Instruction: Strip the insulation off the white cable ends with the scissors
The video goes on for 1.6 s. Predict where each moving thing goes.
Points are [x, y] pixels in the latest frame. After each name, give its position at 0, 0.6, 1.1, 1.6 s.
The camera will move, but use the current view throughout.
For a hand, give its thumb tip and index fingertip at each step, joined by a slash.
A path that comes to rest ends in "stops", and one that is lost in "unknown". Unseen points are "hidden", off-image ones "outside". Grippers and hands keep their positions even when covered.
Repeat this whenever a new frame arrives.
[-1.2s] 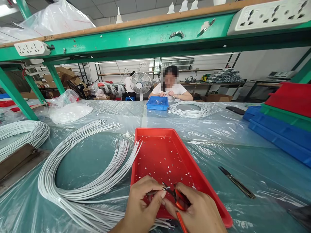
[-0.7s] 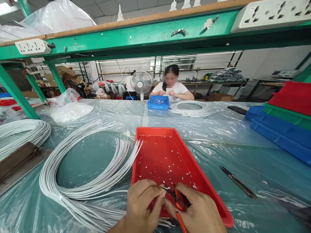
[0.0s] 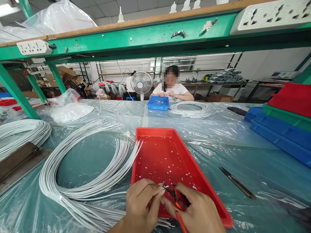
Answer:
orange-handled scissors: [177, 202] [184, 197] [187, 201] [189, 199]
left hand: [159, 191]/[165, 193] [159, 188]/[165, 189] [162, 195]/[169, 189] [167, 194]/[175, 197]
right hand: [165, 196]/[180, 207] [169, 190]/[169, 188] [168, 192]/[168, 192] [170, 189]/[172, 189]

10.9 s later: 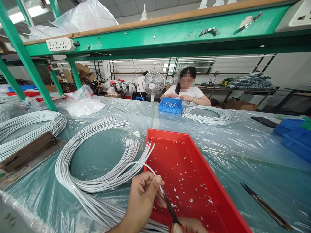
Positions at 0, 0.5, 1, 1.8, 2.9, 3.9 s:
white cable: [136, 162] [137, 169] [138, 183] [132, 197] [134, 197] [135, 197]
left hand: [161, 173]/[163, 187] [168, 181]/[170, 193] [172, 192]/[178, 196] [176, 200]/[180, 196] [179, 201]/[184, 197] [179, 198]/[186, 205]

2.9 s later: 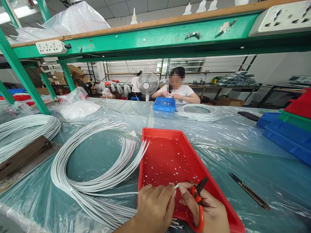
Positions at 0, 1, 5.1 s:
white cable: [130, 193] [132, 193] [128, 202]
left hand: [172, 193]/[176, 188] [172, 189]/[178, 196] [171, 185]/[173, 192]

